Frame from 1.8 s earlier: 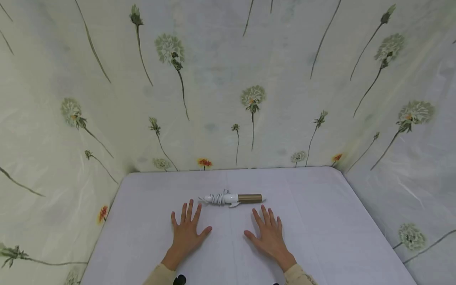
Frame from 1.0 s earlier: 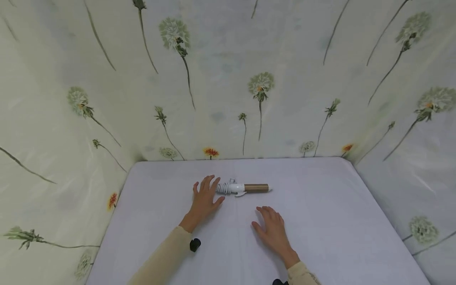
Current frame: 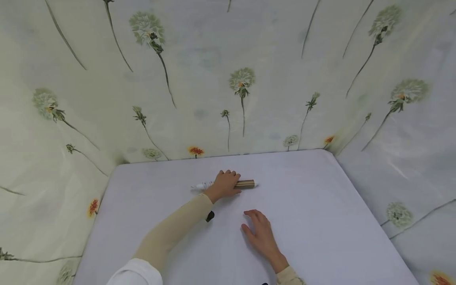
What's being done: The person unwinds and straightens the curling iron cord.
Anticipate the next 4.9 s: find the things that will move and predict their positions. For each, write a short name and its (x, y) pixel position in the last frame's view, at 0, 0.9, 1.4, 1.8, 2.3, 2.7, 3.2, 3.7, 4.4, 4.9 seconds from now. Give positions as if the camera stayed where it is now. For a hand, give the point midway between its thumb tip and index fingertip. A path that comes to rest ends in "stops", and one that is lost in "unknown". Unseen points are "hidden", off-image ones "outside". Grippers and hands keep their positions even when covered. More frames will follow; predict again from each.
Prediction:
white and gold curling iron with cord: (225, 186) (226, 186) (214, 193) (208, 201) (206, 197) (206, 195) (209, 192) (217, 192) (219, 192) (219, 186)
left hand: (249, 182) (244, 177) (227, 174) (216, 180) (205, 180) (202, 181) (202, 181) (207, 191) (210, 195) (210, 188)
right hand: (252, 216) (248, 215) (243, 210) (228, 203) (224, 196) (227, 195) (233, 193) (245, 189) (247, 191) (246, 196)

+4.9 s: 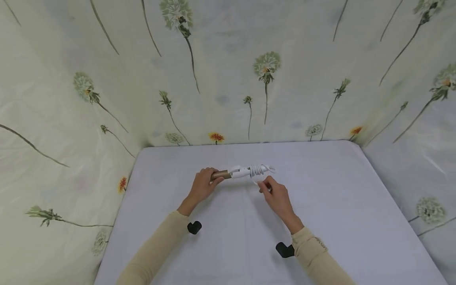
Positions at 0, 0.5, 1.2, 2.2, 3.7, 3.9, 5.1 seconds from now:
right hand: (266, 184) (261, 186) (262, 181) (268, 165) (270, 163) (271, 169) (260, 189)

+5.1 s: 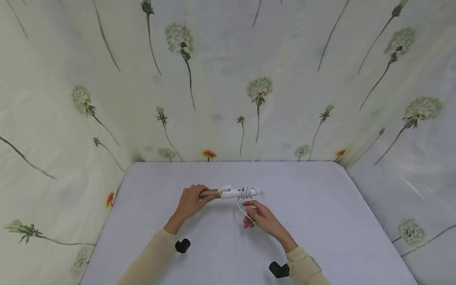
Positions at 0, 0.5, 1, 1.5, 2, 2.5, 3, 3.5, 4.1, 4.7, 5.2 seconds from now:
right hand: (252, 205) (250, 206) (250, 207) (253, 203) (260, 197) (264, 192) (263, 188) (263, 185) (263, 189) (261, 201) (257, 213)

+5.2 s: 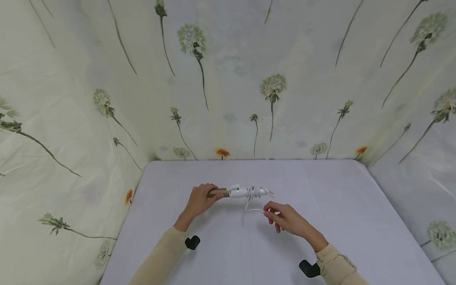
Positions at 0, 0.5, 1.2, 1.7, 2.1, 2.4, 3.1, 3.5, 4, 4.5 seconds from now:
right hand: (271, 212) (269, 220) (270, 214) (273, 208) (276, 202) (277, 198) (279, 191) (279, 186) (278, 183) (278, 192)

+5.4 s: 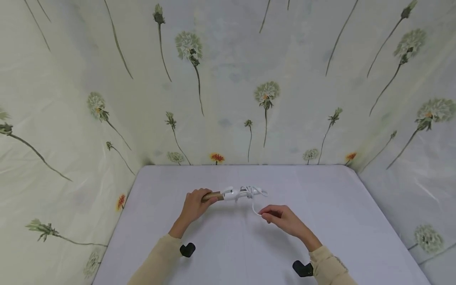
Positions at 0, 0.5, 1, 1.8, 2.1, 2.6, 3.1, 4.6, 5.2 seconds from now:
right hand: (268, 213) (265, 226) (270, 201) (259, 209) (260, 207) (266, 199) (268, 192) stops

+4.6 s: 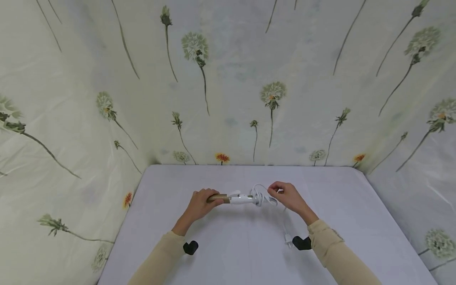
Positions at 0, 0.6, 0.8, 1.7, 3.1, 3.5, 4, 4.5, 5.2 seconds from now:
right hand: (275, 189) (273, 192) (274, 196) (270, 214) (271, 214) (269, 210) (269, 208) (271, 202) (277, 194)

